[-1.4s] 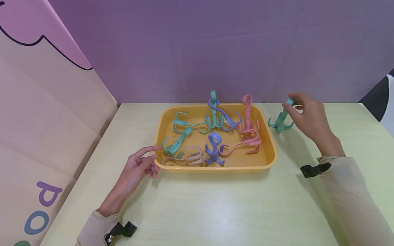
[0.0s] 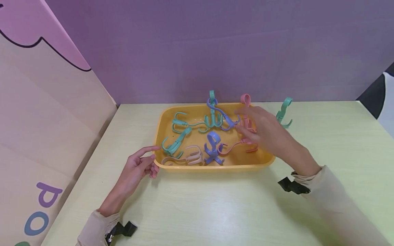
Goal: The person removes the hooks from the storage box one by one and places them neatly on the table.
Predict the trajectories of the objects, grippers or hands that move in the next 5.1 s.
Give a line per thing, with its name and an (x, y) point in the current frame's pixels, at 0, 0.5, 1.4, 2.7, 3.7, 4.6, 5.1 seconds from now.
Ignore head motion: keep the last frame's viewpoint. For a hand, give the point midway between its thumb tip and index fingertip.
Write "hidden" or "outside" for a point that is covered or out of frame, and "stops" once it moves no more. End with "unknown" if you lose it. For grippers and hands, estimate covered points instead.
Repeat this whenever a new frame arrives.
pink plastic four-prong hook: (242, 142) hidden hidden (246, 135) (289, 118) (321, 111) (319, 112)
right hand: (241, 122) (230, 146) (228, 148) (251, 129) (298, 103) (329, 94) (327, 95)

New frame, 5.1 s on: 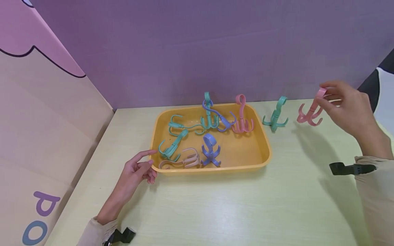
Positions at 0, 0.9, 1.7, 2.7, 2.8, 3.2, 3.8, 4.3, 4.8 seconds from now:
pink plastic four-prong hook: (312, 109) (306, 115) stops
right hand: (321, 93) (315, 99) (315, 95) (283, 102) (278, 104) (248, 117) (223, 132) (215, 142) (216, 143)

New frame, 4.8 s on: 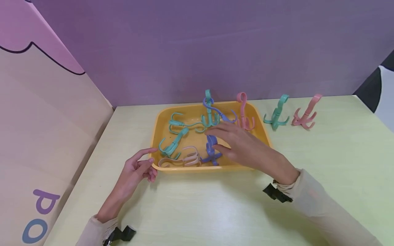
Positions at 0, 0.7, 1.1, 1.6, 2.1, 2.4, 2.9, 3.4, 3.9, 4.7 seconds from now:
blue plastic four-prong hook: (212, 150) (218, 145) (220, 143) (222, 137) (234, 136) (243, 135) (261, 123) (292, 108) (319, 103) (349, 104)
right hand: (217, 142) (224, 136) (227, 134) (229, 127) (241, 128) (251, 126) (274, 113) (307, 94) (337, 81) (367, 77)

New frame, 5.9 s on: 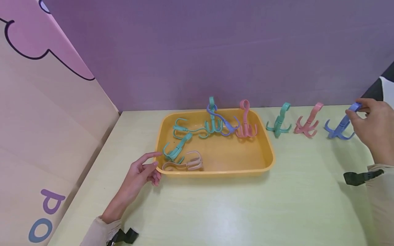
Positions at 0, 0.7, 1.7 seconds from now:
blue plastic four-prong hook: (344, 123) (348, 116) (348, 116)
right hand: (356, 105) (358, 100) (312, 99)

